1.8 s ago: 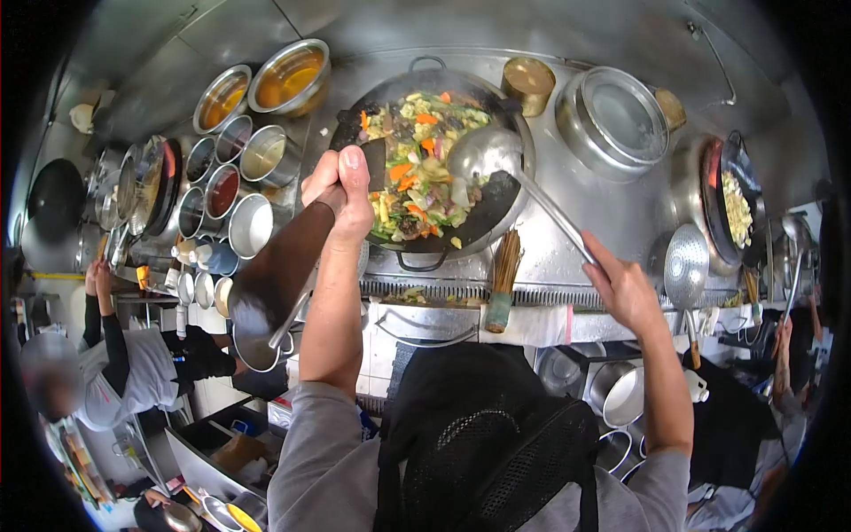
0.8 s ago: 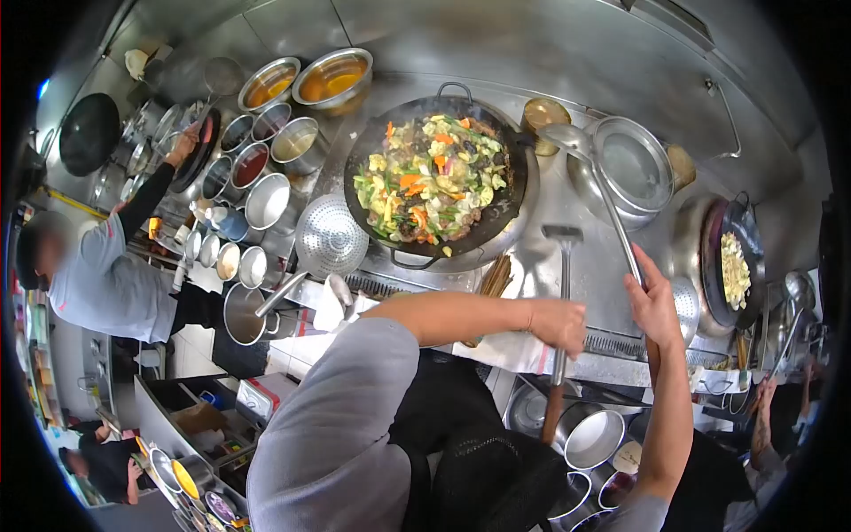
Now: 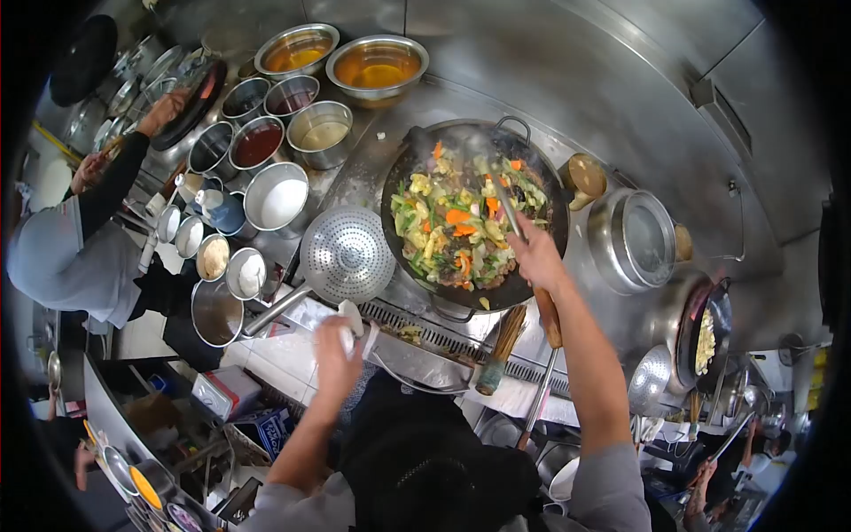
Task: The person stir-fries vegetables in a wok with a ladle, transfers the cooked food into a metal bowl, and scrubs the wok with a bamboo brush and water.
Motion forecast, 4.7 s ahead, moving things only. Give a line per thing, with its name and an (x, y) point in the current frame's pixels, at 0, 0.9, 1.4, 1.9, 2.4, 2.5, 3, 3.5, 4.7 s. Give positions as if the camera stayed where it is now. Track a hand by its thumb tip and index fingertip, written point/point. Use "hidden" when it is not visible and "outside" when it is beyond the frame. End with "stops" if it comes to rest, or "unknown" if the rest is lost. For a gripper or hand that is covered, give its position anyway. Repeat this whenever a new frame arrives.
long steel ladle: (515, 223) (563, 278) (551, 275) (547, 251) (526, 242) (504, 231) (554, 278) (553, 302) (479, 357)
white folded cloth: (348, 327) (386, 318) (410, 313) (435, 320) (447, 320) (449, 320) (451, 321) (450, 322) (447, 341)
left hand: (364, 344)/(351, 321) (368, 295)/(396, 297) (402, 284)/(418, 293) (425, 295)/(443, 302) (452, 300)/(454, 297) (451, 302)/(453, 296) (446, 300)/(448, 301) (448, 299)/(449, 302) (440, 320)/(434, 310)
right hand: (511, 240)/(515, 215) (617, 346)/(611, 309) (577, 324)/(578, 294) (540, 271)/(552, 261) (515, 252)/(527, 241) (508, 264)/(520, 245) (552, 349)/(571, 321) (541, 370)/(562, 345) (498, 437)/(512, 406)

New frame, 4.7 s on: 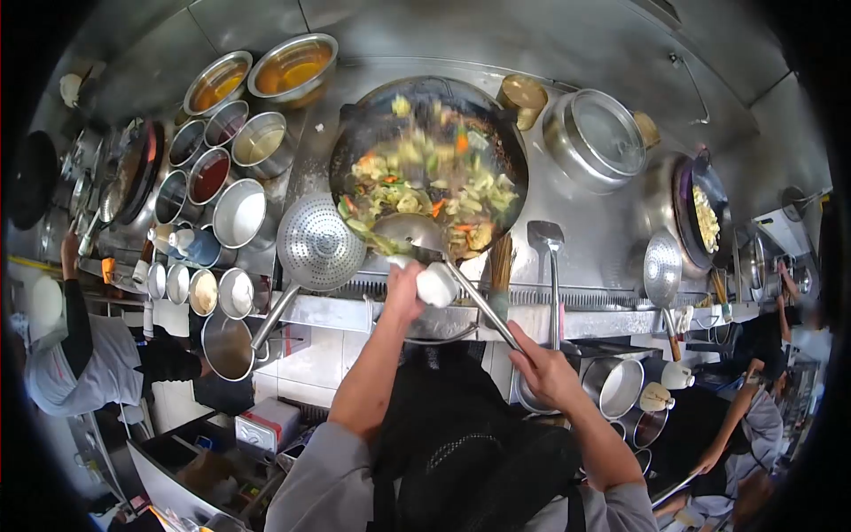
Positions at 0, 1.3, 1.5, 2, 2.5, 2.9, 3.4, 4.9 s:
black wok with vegetables: (428, 170) (427, 166) (428, 169) (429, 162) (430, 178) (426, 193) (431, 162) (429, 163)
long steel ladle: (463, 282) (513, 187) (540, 216) (514, 179) (520, 266) (469, 275) (518, 197) (522, 155)
white folded cloth: (433, 283) (430, 263) (434, 268) (432, 266) (447, 297) (434, 325) (428, 270) (429, 267)
left hand: (422, 266)/(414, 260) (419, 242)/(419, 239) (423, 248)/(426, 250) (422, 244)/(423, 246) (427, 271)/(427, 275) (421, 301)/(409, 285) (418, 249)/(411, 240) (421, 244)/(424, 240)
right hand: (514, 359)/(515, 321) (580, 257)/(571, 216) (595, 262)/(578, 228) (545, 248)/(545, 215) (588, 321)/(573, 292) (509, 339)/(506, 307) (546, 270)/(548, 246) (558, 209)/(551, 177)

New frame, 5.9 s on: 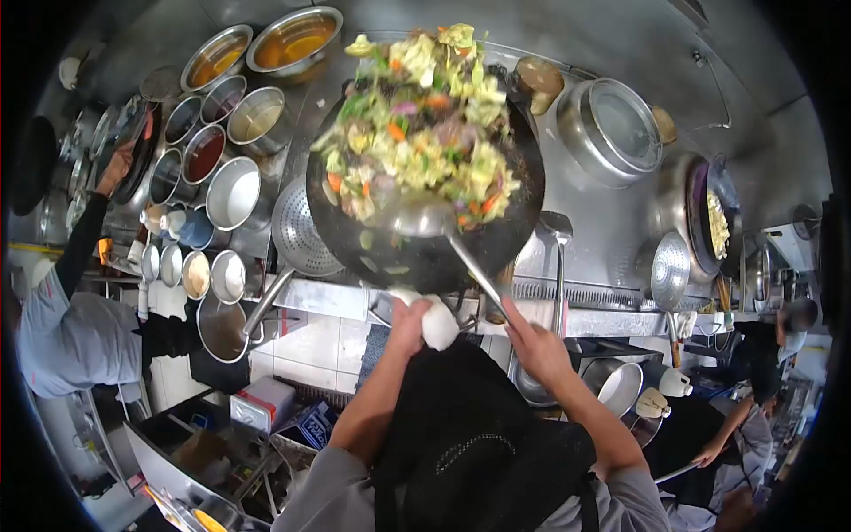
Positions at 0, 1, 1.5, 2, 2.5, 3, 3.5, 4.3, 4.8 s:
black wok with vegetables: (425, 184) (429, 139) (426, 141) (426, 141) (425, 146) (428, 174) (429, 141) (422, 143) (421, 147)
long steel ladle: (471, 263) (449, 113) (499, 166) (545, 161) (529, 202) (477, 249) (508, 256) (476, 176) (557, 168)
white folded cloth: (437, 322) (427, 258) (428, 258) (428, 261) (430, 265) (443, 303) (428, 263) stops
left hand: (427, 292)/(416, 273) (419, 234)/(420, 232) (419, 235)/(418, 228) (422, 237)/(423, 233) (414, 235)/(414, 233) (431, 272)/(431, 272) (415, 236)/(414, 230) (424, 236)/(422, 231) (425, 237)/(423, 228)
right hand: (509, 332)/(506, 300) (471, 143)/(473, 121) (565, 214)/(546, 187) (595, 206)/(580, 175) (558, 266)/(560, 234) (526, 312)/(518, 279) (546, 342)/(553, 304) (533, 231)/(520, 199) (624, 212)/(598, 179)

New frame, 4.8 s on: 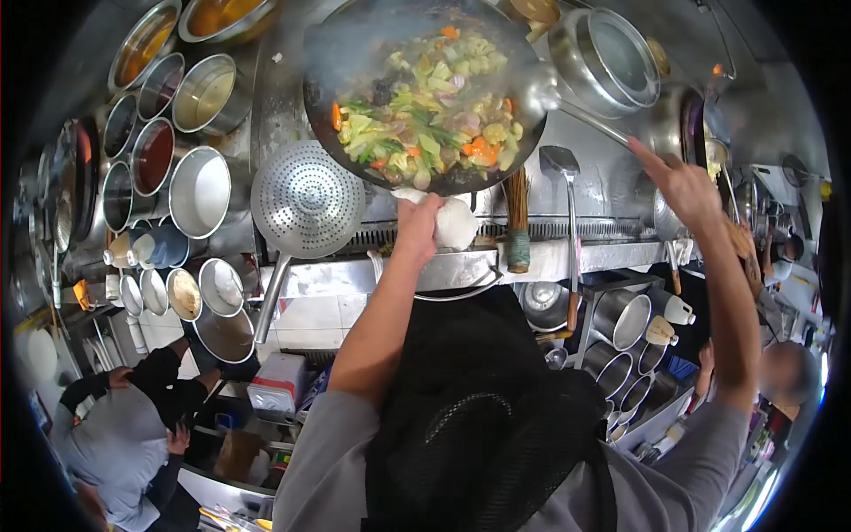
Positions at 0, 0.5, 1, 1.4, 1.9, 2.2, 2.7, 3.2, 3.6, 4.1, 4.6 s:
black wok with vegetables: (424, 96) (429, 92) (438, 132) (421, 101) (430, 88) (430, 86) (427, 82) (427, 85) (440, 83) stops
long steel ladle: (588, 120) (571, 123) (556, 229) (502, 258) (558, 161) (531, 66) (481, 115) (553, 128) (576, 173) (560, 190) (545, 217)
white folded cloth: (453, 222) (449, 220) (478, 266) (456, 247) (450, 229) (448, 228) (432, 218) (429, 223) (359, 316) (339, 277) (339, 277)
left hand: (442, 199)/(435, 187) (439, 196)/(440, 198) (462, 245)/(459, 246) (433, 210)/(433, 196) (436, 201)/(426, 190) (440, 200)/(439, 196) (421, 195)/(404, 177) (411, 194)/(416, 194) (360, 310)/(348, 290) (341, 280)/(322, 264) (452, 339)/(458, 329)
right hand: (657, 172)/(636, 137) (598, 185)/(602, 152) (630, 293)/(616, 261) (550, 329)/(552, 303) (582, 258)/(591, 223) (555, 116)/(559, 86) (545, 180)/(537, 143) (593, 198)/(597, 168) (579, 223)/(593, 203) (548, 239)/(564, 222) (481, 401)/(476, 397)

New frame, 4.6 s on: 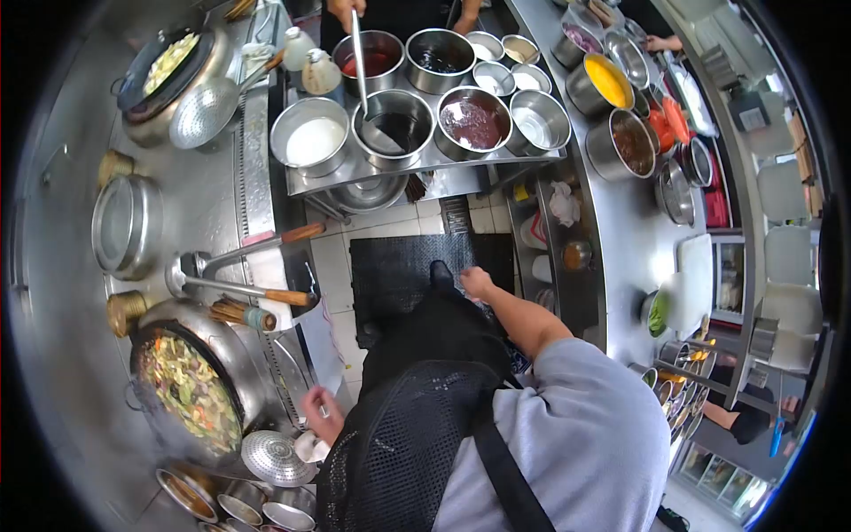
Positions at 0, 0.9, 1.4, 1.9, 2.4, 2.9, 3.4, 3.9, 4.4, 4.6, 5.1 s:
long steel ladle: (229, 286) (229, 286) (229, 286) (229, 286) (229, 286) (229, 286) (219, 282) (201, 290) (204, 283) stops
steel mixing bowl: hidden (364, 208) (364, 178) (387, 236) (409, 282) (360, 204) (180, 182) (76, 207) (86, 215) (96, 217) (140, 200)
perforated steel colander bowl: (368, 190) (373, 177) (427, 165) (386, 177) (349, 185) (349, 185) (349, 185) (349, 185) hidden hidden hidden
left hand: (324, 392)/(317, 385) (363, 206)/(354, 205) (364, 198)/(364, 199) (389, 274)/(380, 267) (403, 330)/(386, 318) (263, 283)/(240, 278) (228, 285)/(211, 280) (176, 286)/(154, 291) (126, 272)/(122, 283) (109, 254)/(118, 271) (154, 235)/(151, 234)
right hand: (462, 278)/(461, 279) (403, 183)/(409, 183) (460, 169)/(459, 167) (417, 161)/(417, 157) (448, 237)/(438, 239) (454, 227)/(438, 210) (220, 168)/(203, 126) (107, 176)/(74, 171) (94, 192)/(97, 177) (113, 191)/(119, 193) (170, 177)/(174, 167)

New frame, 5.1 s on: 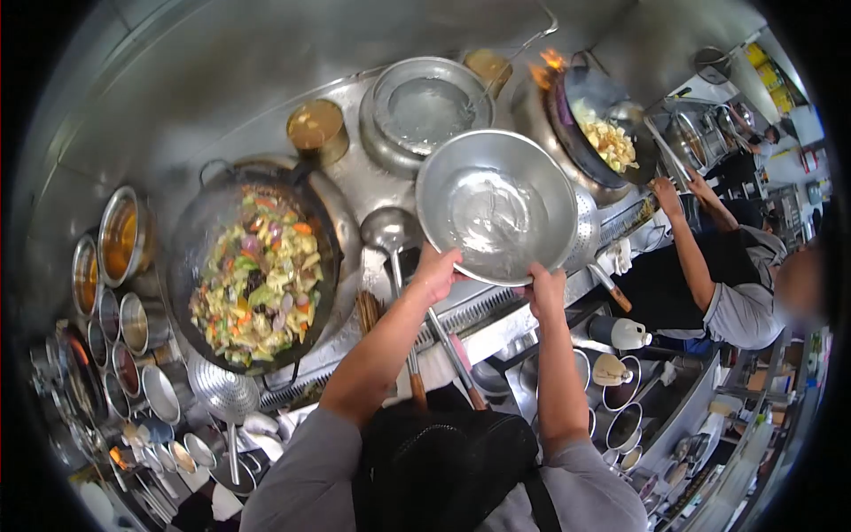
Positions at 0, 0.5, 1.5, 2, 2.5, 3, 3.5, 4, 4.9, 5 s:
steel mixing bowl: (496, 207) (481, 257) (478, 264) (478, 259) (478, 256) (485, 257) (509, 242) (560, 252) (526, 303) (521, 305)
left hand: (463, 255)/(454, 229) (435, 287)/(413, 267) (426, 264)/(415, 250) (423, 251)/(414, 237) (424, 246)/(417, 227) (424, 240)/(417, 225) (468, 236)/(460, 226) (495, 195)/(480, 199) (453, 259)/(450, 268) (446, 257)/(451, 268)
right hand: (530, 266)/(534, 254) (482, 317)/(479, 306) (433, 297)/(426, 274) (522, 243)/(512, 214) (442, 255)/(441, 229) (545, 270)/(555, 270) (555, 269)/(571, 280) (596, 322)/(621, 316) (566, 359)/(575, 344) (560, 360)/(567, 348)

